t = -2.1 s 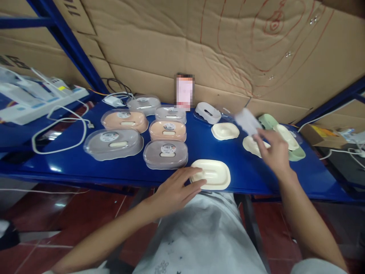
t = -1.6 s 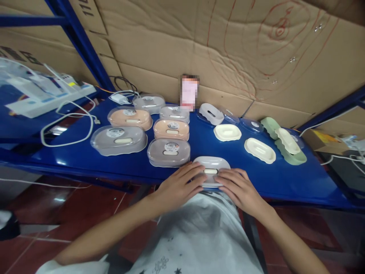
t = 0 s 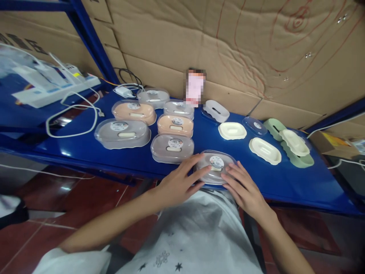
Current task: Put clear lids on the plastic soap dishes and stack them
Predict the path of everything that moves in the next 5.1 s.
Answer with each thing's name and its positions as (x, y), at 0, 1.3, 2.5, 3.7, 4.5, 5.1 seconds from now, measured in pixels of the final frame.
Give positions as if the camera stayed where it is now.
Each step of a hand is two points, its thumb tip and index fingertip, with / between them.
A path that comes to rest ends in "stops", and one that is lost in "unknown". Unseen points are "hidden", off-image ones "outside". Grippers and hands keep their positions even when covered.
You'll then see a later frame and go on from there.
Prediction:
grey slotted soap dish insert: (216, 170) (169, 106) (159, 105) stops
clear lid with sticker: (216, 166) (169, 103) (159, 102) stops
cream soap dish base: (233, 131) (233, 131) (233, 131) (216, 165) (215, 164) (220, 162)
grey slotted soap dish insert: (216, 110) (216, 110) (216, 110) (216, 110) (216, 110) (227, 143)
clear lid with sticker: (255, 126) (255, 126) (255, 126) (223, 159) (234, 129) (239, 128)
left hand: (202, 181)/(211, 168) (199, 180)/(206, 173) (209, 191)/(216, 170) (203, 172)/(209, 158) (203, 173)/(206, 172) (202, 174)/(206, 170)
right hand: (227, 186)/(222, 176) (175, 120)/(171, 98) (261, 161)/(260, 152) (236, 175)/(235, 162) (230, 128)/(230, 119) (241, 165)/(234, 156)

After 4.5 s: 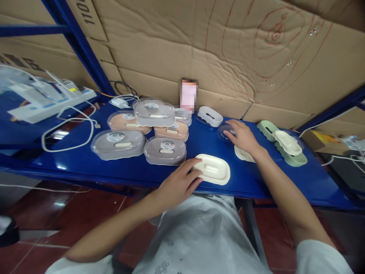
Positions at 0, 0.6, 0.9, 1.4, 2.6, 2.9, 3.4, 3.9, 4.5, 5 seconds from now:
grey slotted soap dish insert: (210, 116) (221, 147) (239, 151) (213, 167) (211, 168) (211, 169) (211, 169) (209, 169) (204, 146) (146, 129)
clear lid with sticker: (228, 133) (232, 132) (232, 132) (232, 132) (229, 130) (226, 135) (210, 167) (208, 167) (203, 143) (146, 126)
left hand: (200, 179)/(203, 177) (198, 179)/(202, 175) (202, 182)/(205, 179) (203, 181)/(206, 174) (204, 182)/(204, 177) (203, 182)/(204, 177) (204, 183)/(203, 155) (202, 183)/(203, 159) (201, 186)/(199, 184) (204, 193)/(196, 194)
right hand: (224, 132)/(224, 124) (237, 168)/(230, 160) (247, 169)/(245, 161) (223, 189)/(218, 176) (229, 137)/(226, 124) (226, 143)/(223, 129) (216, 183)/(213, 161) (213, 184)/(209, 163) (206, 161)/(205, 135) (144, 142)/(144, 120)

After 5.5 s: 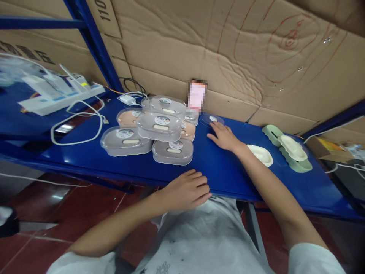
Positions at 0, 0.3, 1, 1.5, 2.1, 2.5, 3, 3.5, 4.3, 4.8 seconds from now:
cream soap dish base: (261, 155) (261, 155) (261, 155) (261, 155) (242, 163) (223, 171) hidden hidden hidden hidden
green slotted soap dish insert: (273, 134) (273, 134) (276, 133) (254, 131) (239, 159) (224, 169) (220, 172) (221, 172) (222, 170) (224, 170)
clear lid with sticker: (213, 121) (220, 159) (220, 167) (218, 164) (220, 163) (226, 162) (221, 168) (222, 170) (223, 168) (224, 167)
left hand: (211, 194)/(203, 193) (210, 186)/(217, 177) (210, 181)/(216, 167) (207, 178)/(213, 164) (203, 178)/(211, 164) (211, 176)/(218, 164) (214, 188)/(214, 170) (213, 188)/(215, 176) (213, 184)/(216, 172) (212, 181)/(217, 170)
right hand: (208, 133)/(210, 122) (244, 169)/(239, 153) (271, 147)/(269, 138) (259, 141)/(256, 135) (238, 174)/(234, 163) (241, 178)/(244, 159) (235, 182)/(231, 167) (235, 186)/(234, 173) stops

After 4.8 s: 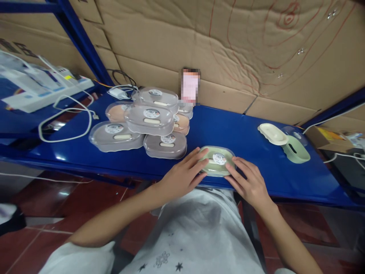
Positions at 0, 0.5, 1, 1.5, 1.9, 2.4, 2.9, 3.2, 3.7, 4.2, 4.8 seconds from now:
green slotted soap dish insert: (217, 162) (216, 161) (229, 116) stops
clear lid with sticker: (217, 160) (216, 159) (230, 114) stops
cream soap dish base: (273, 134) (273, 134) (273, 134) (273, 134) (269, 135) (248, 144) (234, 146) (214, 173) (211, 161) hidden hidden
green slotted soap dish insert: (295, 150) (295, 150) (295, 150) (289, 162) (216, 156) (218, 163) (219, 161) (216, 155) (213, 160) (216, 160) (218, 161)
clear lid with sticker: (295, 135) (295, 135) (295, 135) (295, 135) (295, 135) (295, 135) (295, 135) (295, 135) (295, 135) (293, 136) (250, 136)
left hand: (205, 174)/(210, 163) (206, 172)/(210, 162) (203, 172)/(210, 158) (205, 176)/(211, 166) (206, 178)/(214, 167) (205, 176)/(212, 163) (203, 173)/(206, 167) (202, 169)/(204, 163) (204, 174)/(206, 170) stops
right hand: (229, 177)/(226, 165) (229, 176)/(228, 161) (236, 143)/(239, 125) (283, 170)/(286, 166) (248, 153)/(251, 138) (249, 157)/(247, 153) (238, 162)/(234, 156) (228, 172)/(233, 155) (224, 175)/(219, 162) (289, 137)/(301, 134) (259, 141)/(263, 131)

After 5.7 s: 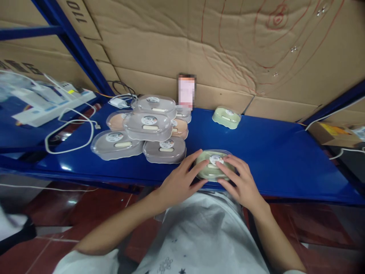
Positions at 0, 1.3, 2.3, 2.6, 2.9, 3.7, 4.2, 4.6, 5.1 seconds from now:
green slotted soap dish insert: (226, 118) (226, 118) (221, 125) (227, 137) (226, 139) (231, 133) (228, 121) (217, 117) (217, 117)
clear lid with sticker: (227, 116) (227, 116) (223, 121) (227, 127) (227, 119) (232, 120) stops
green slotted soap dish insert: (214, 166) hidden (266, 146) (266, 146) (266, 146) (256, 138) (252, 114) (267, 124) (267, 124)
clear lid with sticker: (214, 162) hidden (247, 124) (251, 119) stops
grey soap dish with clear lid: (164, 150) (164, 150) (164, 150) (164, 150) (164, 150) (164, 150) (164, 150) (164, 150) (187, 155)
left hand: (206, 179)/(209, 162) (201, 177)/(206, 170) (232, 133)/(235, 127) (234, 125)/(236, 122) (238, 135)/(240, 129) (236, 138)/(233, 134) (227, 130)/(234, 126) (234, 151)/(239, 144) (187, 171)/(198, 162)

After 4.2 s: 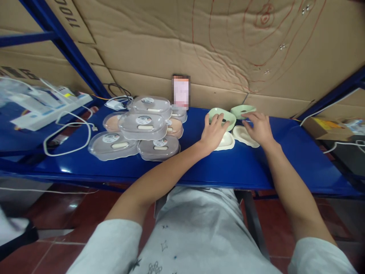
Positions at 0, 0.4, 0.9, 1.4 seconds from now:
green slotted soap dish insert: (222, 119) (211, 115) stops
green slotted soap dish insert: (244, 111) (256, 119) stops
grey soap dish with clear lid: (159, 148) (159, 148) (183, 153) (192, 158)
left hand: (222, 128)/(229, 124) (226, 147)/(231, 140) (182, 168)/(193, 159) (188, 172)/(189, 152)
right hand: (243, 121)/(240, 116) (228, 130)/(222, 128) (199, 172)/(188, 153) (202, 160)/(196, 147)

